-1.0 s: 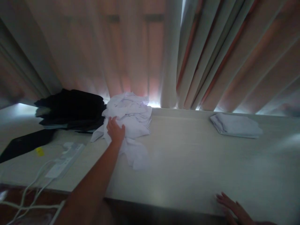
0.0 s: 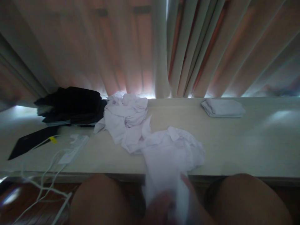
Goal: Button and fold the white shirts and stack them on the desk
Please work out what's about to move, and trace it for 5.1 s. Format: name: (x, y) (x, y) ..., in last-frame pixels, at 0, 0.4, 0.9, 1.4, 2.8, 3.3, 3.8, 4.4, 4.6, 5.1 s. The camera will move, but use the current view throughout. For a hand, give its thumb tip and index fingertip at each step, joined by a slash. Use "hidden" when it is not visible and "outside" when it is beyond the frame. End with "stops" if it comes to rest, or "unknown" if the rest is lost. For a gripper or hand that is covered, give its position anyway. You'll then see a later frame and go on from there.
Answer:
white button-up shirt: (166, 161) (169, 173) (173, 172) (166, 160) (155, 155) stops
left hand: (157, 168)/(158, 163) (161, 164)/(160, 171) (181, 156)/(181, 152) (149, 129)/(148, 132) (168, 155)/(168, 158) (166, 153)/(167, 160) (168, 156)/(168, 163) (168, 158)/(167, 162) stops
right hand: (172, 199)/(161, 205) (175, 213)/(170, 191) (187, 202)/(191, 212) unknown

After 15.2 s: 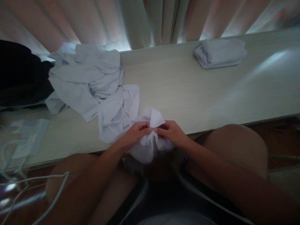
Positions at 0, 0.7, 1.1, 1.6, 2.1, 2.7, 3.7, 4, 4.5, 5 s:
white button-up shirt: (137, 124) (136, 125) (137, 126) (137, 128) (137, 128) (140, 128) (146, 123) (142, 123) stops
left hand: (153, 129)/(152, 132) (152, 140)/(149, 139) (149, 132)/(150, 138) (147, 135)/(145, 141) (149, 135)/(148, 138) (146, 143)/(151, 136) (149, 120)/(153, 118) (148, 116)/(148, 114) (150, 121)/(151, 118) (151, 122)/(152, 121)
right hand: (154, 130)/(155, 131) (159, 125)/(150, 118) (155, 132)/(155, 133) (154, 131)/(154, 132) (155, 133)/(156, 135) (162, 119)/(161, 122) (169, 96)/(170, 97) (155, 119)/(161, 120) (156, 124)/(156, 124) (156, 124)/(155, 122)

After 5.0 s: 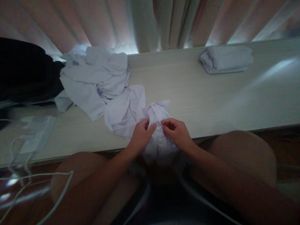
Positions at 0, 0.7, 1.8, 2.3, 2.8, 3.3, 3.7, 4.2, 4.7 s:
left hand: (158, 124)/(157, 123) (160, 125)/(159, 126) (160, 127)/(160, 129) (162, 128)/(162, 129) (159, 129)/(156, 137) (160, 129)/(155, 139) (159, 128)/(158, 135) stops
right hand: (162, 127)/(161, 124) (163, 127)/(162, 129) (163, 128)/(163, 126) (163, 131)/(162, 128) (161, 131)/(160, 130) (161, 132)/(158, 132) (162, 131)/(161, 129) (162, 130)/(160, 130) (159, 136)/(160, 130)

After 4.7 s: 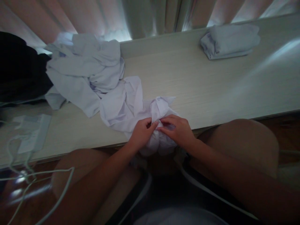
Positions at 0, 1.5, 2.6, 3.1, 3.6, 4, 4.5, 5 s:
left hand: (159, 122)/(158, 129) (161, 122)/(161, 123) (160, 121)/(160, 123) (159, 121)/(156, 132) (159, 122)/(157, 130) (159, 123)/(159, 129) (158, 123)/(159, 127) (160, 123)/(157, 129)
right hand: (158, 128)/(159, 123) (163, 121)/(161, 121) (161, 124)/(160, 122) stops

